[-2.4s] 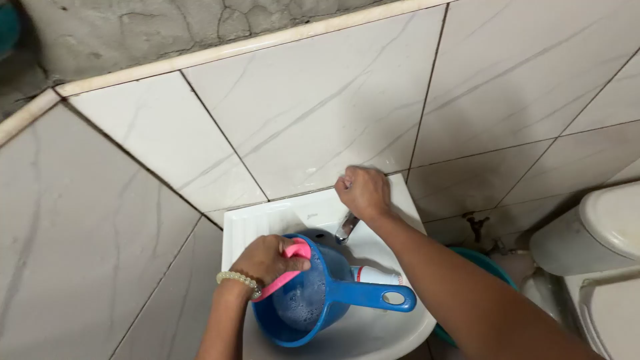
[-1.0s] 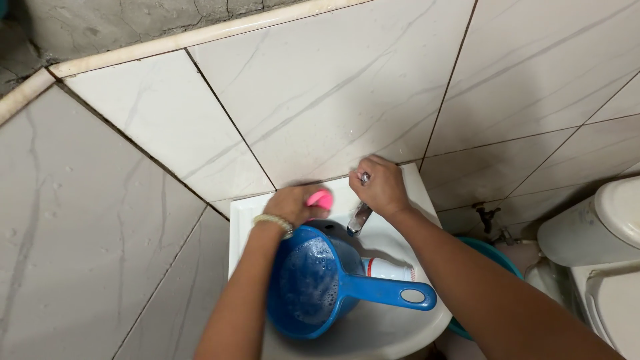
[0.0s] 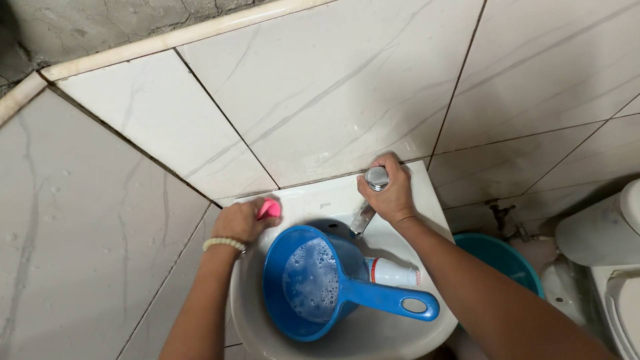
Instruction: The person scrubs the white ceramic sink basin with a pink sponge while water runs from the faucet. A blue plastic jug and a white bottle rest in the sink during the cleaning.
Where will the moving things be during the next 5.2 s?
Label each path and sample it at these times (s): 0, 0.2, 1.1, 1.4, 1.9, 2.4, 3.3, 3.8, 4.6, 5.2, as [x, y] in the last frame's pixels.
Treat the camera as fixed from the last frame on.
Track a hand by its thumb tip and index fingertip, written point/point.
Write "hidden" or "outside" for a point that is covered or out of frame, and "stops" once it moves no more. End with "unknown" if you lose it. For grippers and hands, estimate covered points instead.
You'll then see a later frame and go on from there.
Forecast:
pink scrubbing sponge: [264, 211] [314, 192] [286, 203] [318, 198] [337, 192] [302, 198] [347, 187] [298, 197] [316, 193] [272, 205]
left hand: [280, 222]/[268, 209] [325, 204]/[321, 189] [298, 212]/[291, 201] [333, 209]/[325, 194] [356, 203]/[346, 191] [316, 205]/[303, 197] [356, 197]/[347, 186] [311, 204]/[302, 192] [331, 202]/[325, 188] [286, 212]/[277, 202]

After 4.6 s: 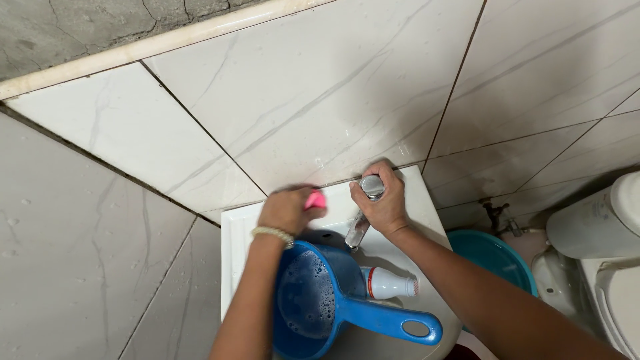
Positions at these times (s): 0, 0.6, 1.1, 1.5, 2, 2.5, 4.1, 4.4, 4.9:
pink scrubbing sponge: [311, 202] [265, 216] [320, 201] [285, 207] [292, 206] [303, 201] [256, 220] [307, 205] [265, 216]
left hand: [326, 211]/[320, 196] [280, 223]/[270, 212] [335, 211]/[330, 198] [300, 214]/[291, 203] [306, 214]/[297, 200] [317, 210]/[309, 198] [274, 226]/[262, 221] [319, 214]/[311, 204] [281, 222]/[268, 219]

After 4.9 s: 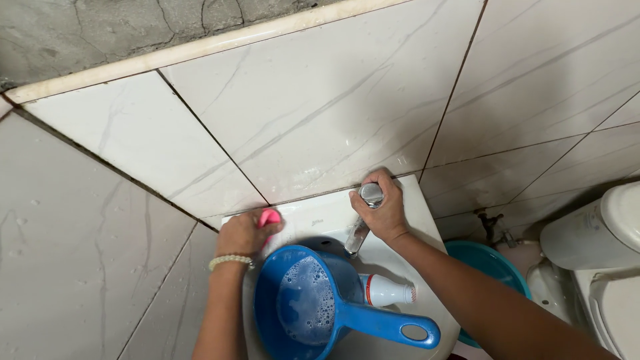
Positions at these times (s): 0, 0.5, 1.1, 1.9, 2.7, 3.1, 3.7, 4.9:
pink scrubbing sponge: [266, 220] [312, 206] [271, 218] [264, 224] [276, 221] [316, 206] [277, 220] [310, 208]
left hand: [282, 226]/[269, 223] [326, 215]/[315, 203] [288, 225]/[278, 221] [284, 229]/[270, 223] [292, 230]/[278, 224] [330, 217]/[320, 207] [293, 227]/[281, 220] [324, 217]/[314, 208]

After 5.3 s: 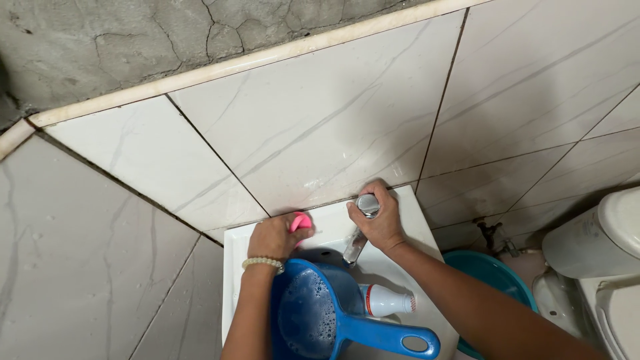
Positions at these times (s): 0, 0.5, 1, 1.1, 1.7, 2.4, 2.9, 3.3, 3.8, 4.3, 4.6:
pink scrubbing sponge: [297, 224] [302, 219] [279, 229] [266, 234] [302, 222] [293, 227] [281, 233] [292, 229] [282, 234] [329, 220] [302, 225]
left hand: [313, 231]/[304, 224] [316, 226]/[306, 219] [293, 236]/[284, 231] [284, 239]/[273, 235] [318, 231]/[307, 224] [306, 234]/[298, 229] [296, 237]/[287, 235] [307, 236]/[297, 232] [299, 241]/[291, 236] [340, 229]/[333, 221] [317, 234]/[312, 227]

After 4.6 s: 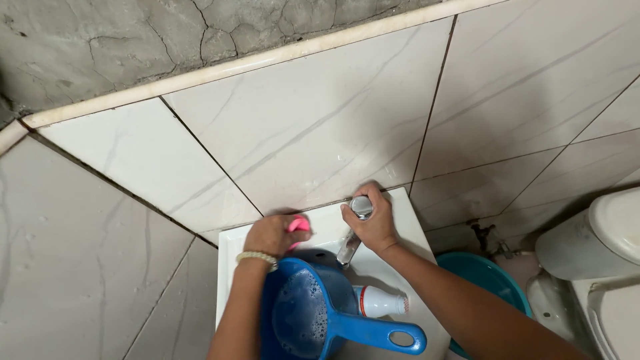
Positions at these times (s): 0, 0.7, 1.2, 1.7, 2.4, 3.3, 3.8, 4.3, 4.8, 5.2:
pink scrubbing sponge: [296, 227] [300, 225] [331, 216] [236, 241] [241, 242] [242, 257] [237, 241] [239, 276] [244, 247] [237, 253]
left hand: [311, 236]/[306, 229] [311, 232]/[306, 228] [340, 227]/[332, 220] [253, 244]/[241, 246] [255, 243]/[239, 250] [256, 258]/[240, 265] [248, 241]/[235, 248] [256, 276]/[240, 279] [259, 248]/[243, 254] [253, 249]/[238, 257]

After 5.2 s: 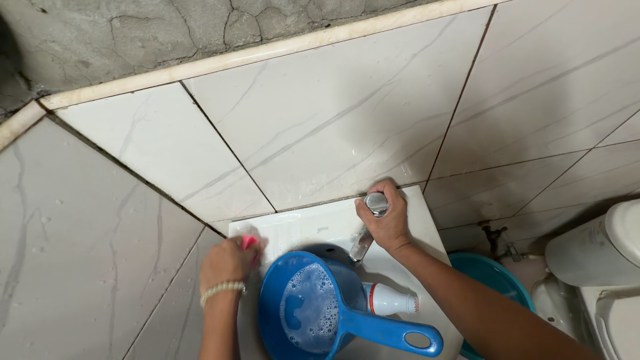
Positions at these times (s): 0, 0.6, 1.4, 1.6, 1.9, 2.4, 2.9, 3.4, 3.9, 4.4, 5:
pink scrubbing sponge: [246, 245] [250, 265] [254, 262] [251, 242] [251, 237] [255, 233] [260, 257] [265, 239] [260, 228] [239, 250] [255, 247]
left hand: [262, 241]/[247, 249] [266, 263]/[251, 266] [266, 261]/[254, 261] [264, 237]/[249, 238] [272, 231]/[260, 234] [266, 224]/[253, 231] [271, 250]/[258, 256] [275, 234]/[261, 240] [276, 220]/[263, 226] [250, 243]/[237, 251] [269, 241]/[256, 238]

